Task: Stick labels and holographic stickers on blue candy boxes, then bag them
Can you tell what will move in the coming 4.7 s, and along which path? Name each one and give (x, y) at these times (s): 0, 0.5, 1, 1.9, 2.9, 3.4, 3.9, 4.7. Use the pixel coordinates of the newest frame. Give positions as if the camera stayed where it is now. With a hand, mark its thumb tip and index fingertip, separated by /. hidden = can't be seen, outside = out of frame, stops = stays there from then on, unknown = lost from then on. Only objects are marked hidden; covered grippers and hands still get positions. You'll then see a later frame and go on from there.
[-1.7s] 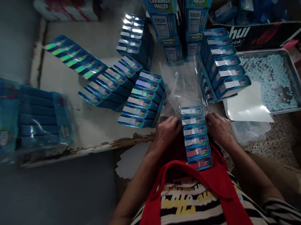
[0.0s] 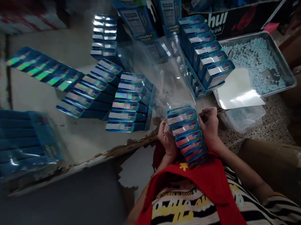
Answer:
tray of blue candy boxes: (187, 136) (185, 138) (191, 137) (190, 134) (193, 134) (192, 132) (191, 138) (177, 111)
clear plastic bag: (168, 84) (167, 86) (178, 91) (176, 96) (182, 108) (183, 112) (182, 119) (175, 102)
right hand: (196, 114)/(200, 112) (196, 122)/(193, 122) (200, 127)/(198, 129) (202, 124)/(200, 126) (208, 142)/(209, 145) (213, 156)/(209, 157) (174, 100)/(184, 105) (191, 136)/(192, 118)

